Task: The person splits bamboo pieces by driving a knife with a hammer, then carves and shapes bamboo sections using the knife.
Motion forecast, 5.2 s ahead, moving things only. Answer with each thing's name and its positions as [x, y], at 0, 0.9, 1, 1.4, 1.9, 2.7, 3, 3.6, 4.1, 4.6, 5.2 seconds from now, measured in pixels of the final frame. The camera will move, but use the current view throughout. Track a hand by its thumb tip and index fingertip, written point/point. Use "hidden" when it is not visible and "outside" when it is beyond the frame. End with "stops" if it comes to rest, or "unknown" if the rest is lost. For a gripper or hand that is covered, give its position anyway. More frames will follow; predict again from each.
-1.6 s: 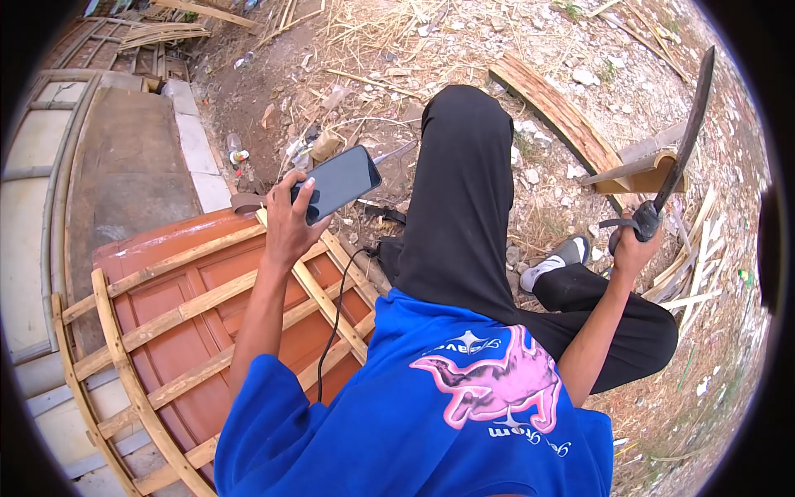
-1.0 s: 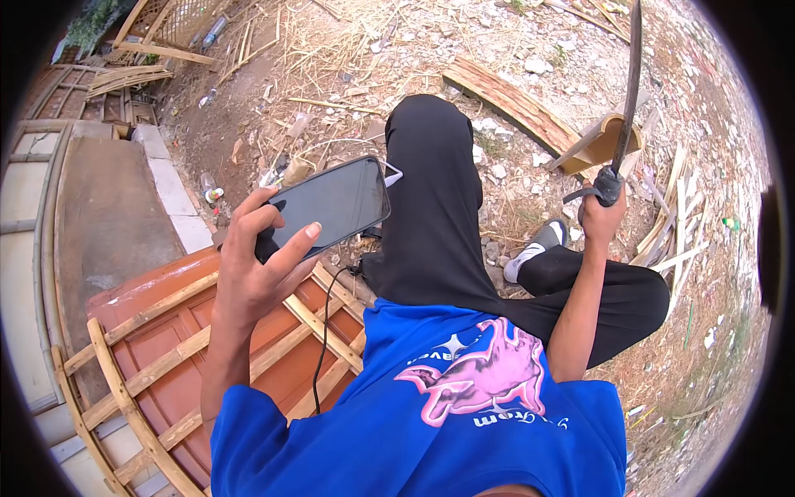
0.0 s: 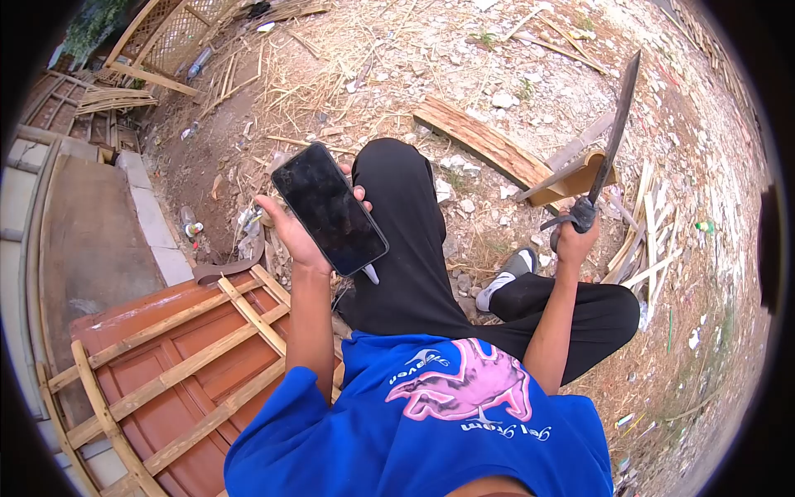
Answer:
black smartphone: [329, 209] [317, 211] [316, 211] [313, 211] [264, 237] [341, 329] [345, 330] [337, 331] hidden hidden hidden
machete with black wrapped handle: [612, 149] [608, 148] [608, 149] [606, 148] [613, 162] [612, 177] [610, 173] [611, 172] [604, 168] [609, 180] [612, 167]
half-round bamboo section: [569, 180] [566, 179] [567, 179] [568, 178] [562, 184] [552, 188] [554, 186] [565, 183] [582, 179] [595, 204] [591, 184]
left hand: [257, 196]/[324, 155] [248, 191]/[309, 150] [245, 191]/[307, 149] [241, 192]/[308, 148] [234, 215]/[259, 207] [335, 311]/[328, 311] [347, 334]/[340, 324] [338, 338]/[318, 332] [321, 195]/[317, 186] [586, 211]/[602, 180] [582, 198]/[586, 176]
right hand: [563, 210]/[574, 204] [561, 210]/[572, 207] [561, 210]/[572, 207] [560, 210]/[572, 205] [564, 214]/[574, 210] [568, 215]/[577, 209] [564, 214]/[575, 210] [563, 213]/[574, 212] [567, 212]/[577, 206] [564, 254]/[575, 245] [570, 234]/[586, 230]

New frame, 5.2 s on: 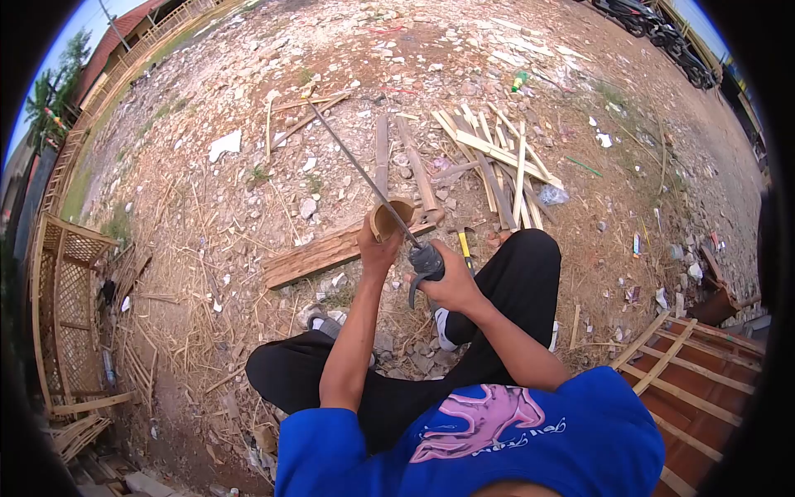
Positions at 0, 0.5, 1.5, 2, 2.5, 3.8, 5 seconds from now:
machete with black wrapped handle: [383, 200] [374, 182] [368, 207] [386, 189] [380, 180] [385, 195] [407, 226]
half-round bamboo section: [391, 220] [377, 203] [382, 223] [394, 215] [389, 206] [396, 219] [410, 240]
left hand: [403, 228]/[388, 212] [390, 211]/[370, 194] [399, 227]/[382, 205] [400, 225]/[386, 207] [395, 243]/[371, 217] [405, 221]/[394, 206] [420, 242]/[405, 227]
right hand: [409, 279]/[418, 258] [392, 260]/[402, 243] [414, 285]/[417, 263] [413, 271]/[421, 256] [405, 260]/[408, 245] [410, 272]/[419, 257] [431, 305]/[437, 295]

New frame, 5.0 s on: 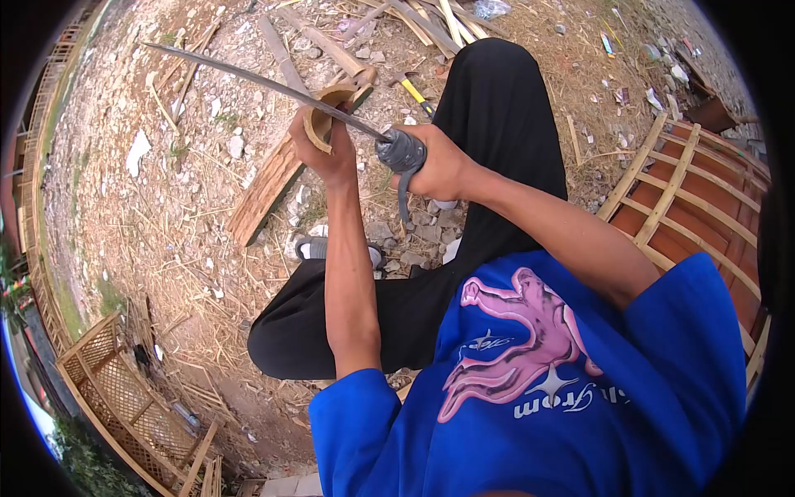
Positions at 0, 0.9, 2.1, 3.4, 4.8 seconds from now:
machete with black wrapped handle: [311, 102] [277, 37] [223, 82] [250, 45] [256, 46]
half-round bamboo section: [327, 116] [297, 74] [246, 103] [258, 75] [261, 79]
left hand: [345, 111]/[314, 104] [352, 132]/[287, 118] [290, 128]/[248, 117] [205, 231]/[187, 226] [256, 209]/[232, 194]
right hand: [394, 180]/[395, 164] [353, 120]/[350, 102] [312, 155]/[306, 126] [310, 91]/[308, 75] [314, 106]/[312, 94]

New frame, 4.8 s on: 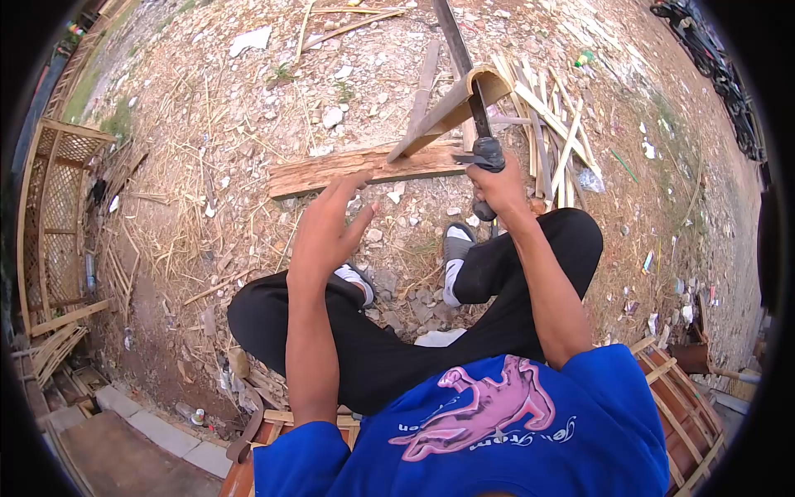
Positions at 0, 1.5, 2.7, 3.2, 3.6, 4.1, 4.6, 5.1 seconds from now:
machete with black wrapped handle: [471, 87] [411, 123] [467, 87] [466, 84] [439, 111] [449, 138] [464, 137] [458, 131]
half-round bamboo section: [450, 112] [428, 133] [463, 110] [462, 111] [445, 139] [458, 161] [467, 145] [457, 141]
left hand: [374, 200]/[365, 170] [470, 86]/[451, 91] [390, 119]/[388, 116] [385, 152]/[380, 147] [423, 185]/[407, 139] [459, 171]/[447, 150] [464, 157]/[451, 141] [468, 150]/[445, 130]
right hand: [466, 168]/[469, 158] [448, 182]/[447, 166] [473, 181]/[477, 161] [455, 165]/[463, 151] [450, 207]/[455, 188] [460, 241]/[468, 226] [454, 243]/[466, 223] [448, 228]/[461, 213]

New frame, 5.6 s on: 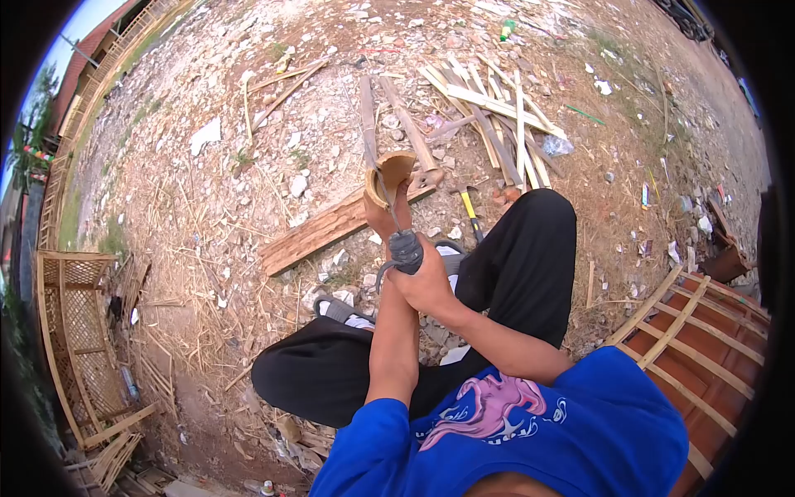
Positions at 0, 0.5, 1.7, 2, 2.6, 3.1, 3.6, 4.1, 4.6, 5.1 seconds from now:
machete with black wrapped handle: [384, 189] [379, 151] [368, 129] [356, 129] [395, 86] [353, 130] [386, 135] [352, 99] [360, 136] [358, 92]
half-round bamboo section: [389, 178] [386, 167] [373, 146] [363, 147] [345, 131] [356, 143] [378, 136] [345, 134] [355, 139] [322, 126]
left hand: [405, 180]/[374, 175] [407, 183]/[382, 173] [302, 259]/[281, 234] [311, 257]/[290, 230] [301, 257]/[279, 235] stops
right hand: [388, 267]/[397, 245] [412, 244]/[414, 222] [402, 200]/[408, 190] [381, 202]/[386, 188] [400, 157]/[415, 150] [384, 191]/[384, 176] [400, 189]/[402, 177] [378, 162]/[382, 154] [382, 189]/[385, 181] [367, 159]/[373, 149]

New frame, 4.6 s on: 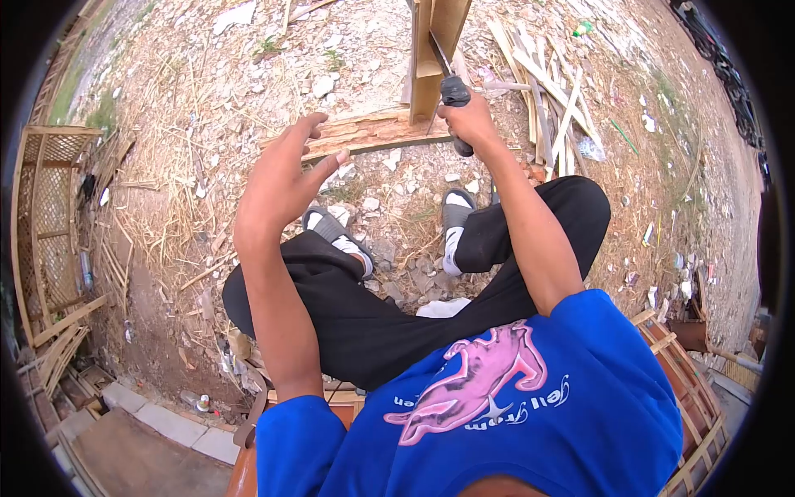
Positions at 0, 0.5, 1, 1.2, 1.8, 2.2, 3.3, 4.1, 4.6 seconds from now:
machete with black wrapped handle: [439, 52] [493, 6] [451, 56] [443, 52] [459, 62] [456, 79] [423, 110] [406, 122] [414, 132]
half-round bamboo section: [432, 52] [433, 17] [445, 54] [438, 50] [457, 58] [461, 67] [444, 105] [423, 127] [427, 139]
left hand: [344, 157]/[322, 122] [345, 159]/[321, 120] [346, 160]/[325, 120] [344, 158]/[322, 120] [343, 159]/[325, 117] [349, 156]/[331, 117] [437, 83]/[461, 87] [435, 56]/[474, 108] [457, 84]/[481, 126]
right hand: [441, 113]/[444, 106] [470, 72]/[479, 65] [449, 117]/[454, 114] [443, 104]/[450, 102] [455, 120]/[458, 116] [455, 143]/[457, 139] [446, 175]/[450, 164] [461, 170]/[459, 154] [461, 180]/[462, 169]

